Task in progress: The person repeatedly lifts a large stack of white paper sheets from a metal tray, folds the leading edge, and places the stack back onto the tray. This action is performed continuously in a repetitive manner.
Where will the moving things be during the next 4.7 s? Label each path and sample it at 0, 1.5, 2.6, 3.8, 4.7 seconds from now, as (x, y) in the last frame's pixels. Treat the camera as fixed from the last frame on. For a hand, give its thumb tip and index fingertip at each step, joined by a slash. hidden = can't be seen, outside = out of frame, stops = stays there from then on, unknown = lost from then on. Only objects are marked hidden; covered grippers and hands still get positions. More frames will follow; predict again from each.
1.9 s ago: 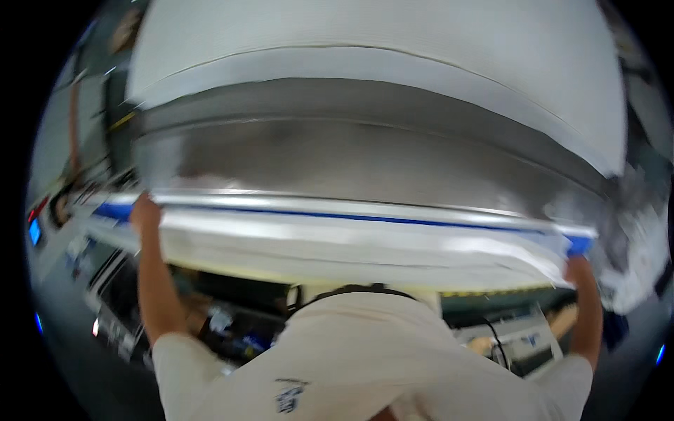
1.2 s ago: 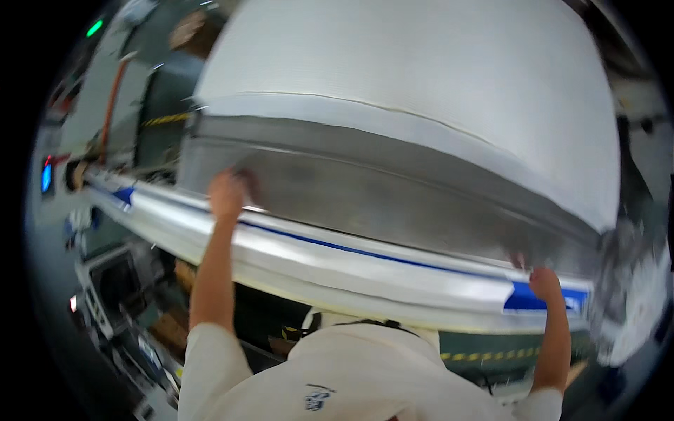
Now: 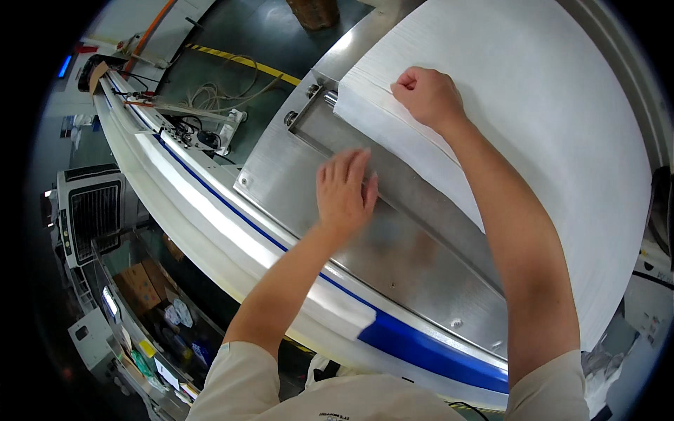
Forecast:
long bundle of folded white paper: hidden (465, 214) (496, 276) (396, 338) (390, 328)
left hand: (370, 175)/(366, 148) (331, 128)/(341, 108) (281, 79)/(288, 75) (209, 215)/(207, 210) (307, 218)/(303, 206)
right hand: (399, 86)/(403, 89) (424, 144)/(429, 153) (573, 350)/(575, 348) (529, 402)/(529, 403) (512, 389)/(514, 385)

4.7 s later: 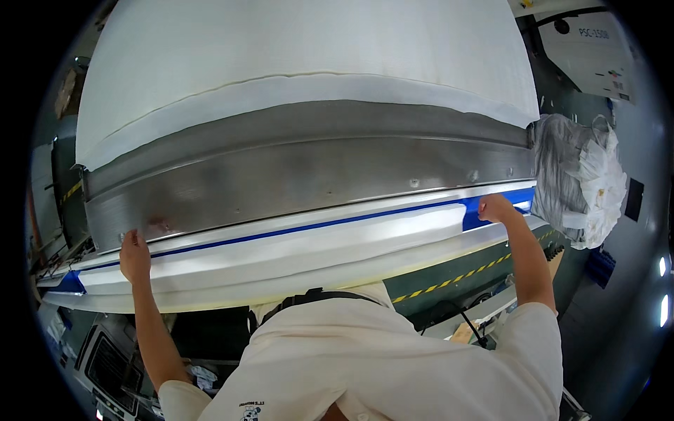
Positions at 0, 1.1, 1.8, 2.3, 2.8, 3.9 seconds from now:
long bundle of folded white paper: hidden hidden (227, 97) (233, 102) (261, 112) (333, 141)
left hand: (137, 236)/(134, 231) (133, 174)/(121, 166) (99, 156)/(86, 145) (102, 164)/(94, 157) (99, 179)/(96, 155) (76, 179)/(79, 173)
right hand: (481, 219)/(481, 213) (107, 124)/(112, 120) (100, 118)/(106, 114) (100, 119)/(106, 112) (204, 91)/(224, 94) (532, 123)/(531, 118)

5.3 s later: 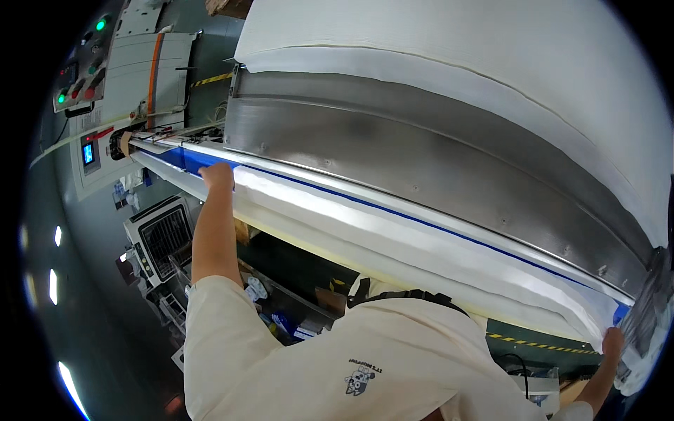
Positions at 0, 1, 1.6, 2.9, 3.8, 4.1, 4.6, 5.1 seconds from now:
long bundle of folded white paper: (411, 242) (454, 255) (345, 217) (345, 217) hidden hidden hidden hidden
long bundle of folded white paper: hidden hidden hidden (357, 48) (430, 73) (478, 95) (562, 154) (559, 132)
left hand: (225, 173)/(223, 173) (442, 191)/(451, 185) (331, 110)/(327, 97) (274, 55)/(260, 38) (264, 79)/(270, 58) (262, 65)/(268, 59) (255, 67)/(257, 67) (221, 67)/(230, 59)
right hand: (609, 333)/(609, 334) (587, 313)/(592, 303) (585, 239)/(588, 241) (288, 24)/(297, 20) (433, 60)/(450, 74) (626, 163)/(622, 183) (659, 257)/(658, 257) unknown

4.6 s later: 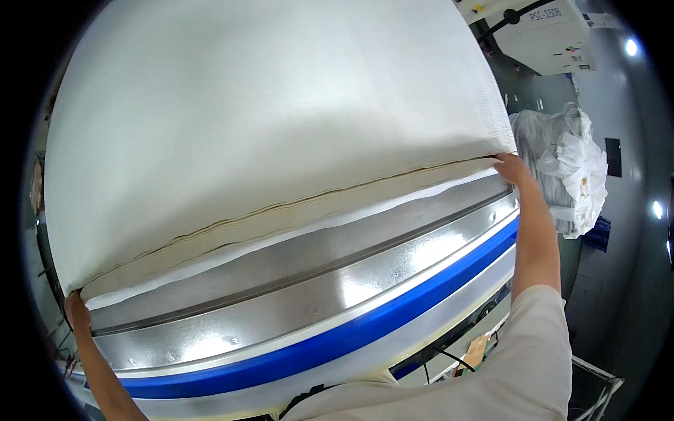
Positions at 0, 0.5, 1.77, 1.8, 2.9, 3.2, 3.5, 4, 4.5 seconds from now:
long bundle of folded white paper: (300, 216) (256, 241) (286, 330) (288, 328) (331, 318) (309, 324) (277, 341) (216, 399) (189, 406)
left hand: (77, 296)/(78, 293) (62, 323)/(61, 310) (118, 392)/(116, 390) (115, 388)/(111, 387) (129, 345)/(124, 337) (125, 339)/(118, 331) (146, 343)/(139, 334) (339, 373)/(343, 359) (297, 384)/(301, 372)
right hand: (496, 160)/(495, 159) (523, 157)/(517, 146) (511, 239)/(511, 239) (512, 240)/(512, 240) (493, 233)/(495, 218) (474, 244)/(475, 227) (432, 267)/(434, 249) (366, 354)/(365, 340) (283, 353)/(284, 365)

